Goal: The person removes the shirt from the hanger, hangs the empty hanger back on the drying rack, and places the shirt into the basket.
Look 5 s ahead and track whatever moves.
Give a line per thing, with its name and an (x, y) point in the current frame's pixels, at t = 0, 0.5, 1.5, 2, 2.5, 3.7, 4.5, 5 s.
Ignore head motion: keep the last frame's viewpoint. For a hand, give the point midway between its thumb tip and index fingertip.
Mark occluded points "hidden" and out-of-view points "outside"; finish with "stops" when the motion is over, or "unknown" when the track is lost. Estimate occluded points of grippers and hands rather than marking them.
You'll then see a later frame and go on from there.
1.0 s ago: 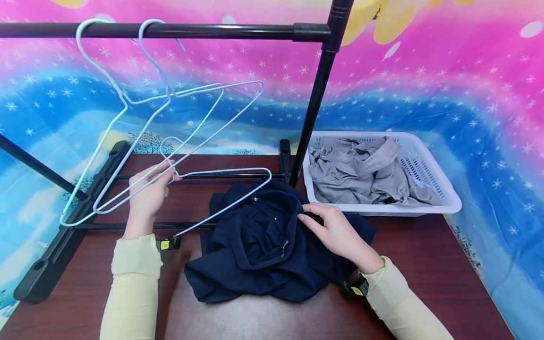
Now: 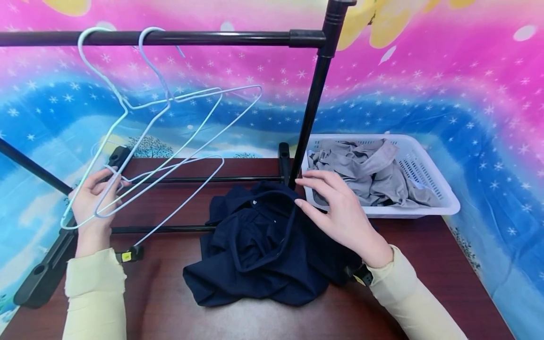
light blue wire hanger: (149, 198) (124, 197) (99, 192) (77, 176) (60, 154) (59, 139) stops
left hand: (120, 172) (105, 171) (81, 166) (47, 150) (9, 117) (19, 89) (15, 84) (60, 112)
right hand: (301, 193) (296, 149) (248, 41) stops

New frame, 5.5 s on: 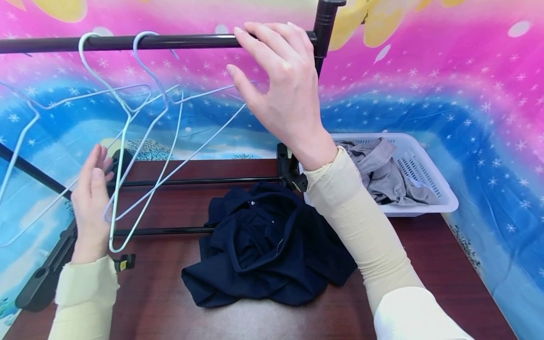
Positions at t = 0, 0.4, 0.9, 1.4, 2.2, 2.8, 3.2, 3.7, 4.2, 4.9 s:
navy blue shirt: (267, 247) (267, 247) (267, 247) (267, 247) (265, 242) (267, 240) (268, 236) (277, 214) (327, 178) (371, 153)
left hand: (98, 156) (141, 176) (192, 199) (225, 228) (253, 241) (255, 233) (258, 225) (271, 198) (314, 171) (361, 146)

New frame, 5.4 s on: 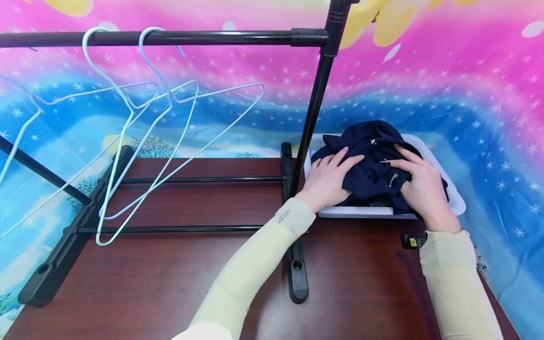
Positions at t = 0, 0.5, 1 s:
right hand: (393, 166) (382, 174) (383, 176)

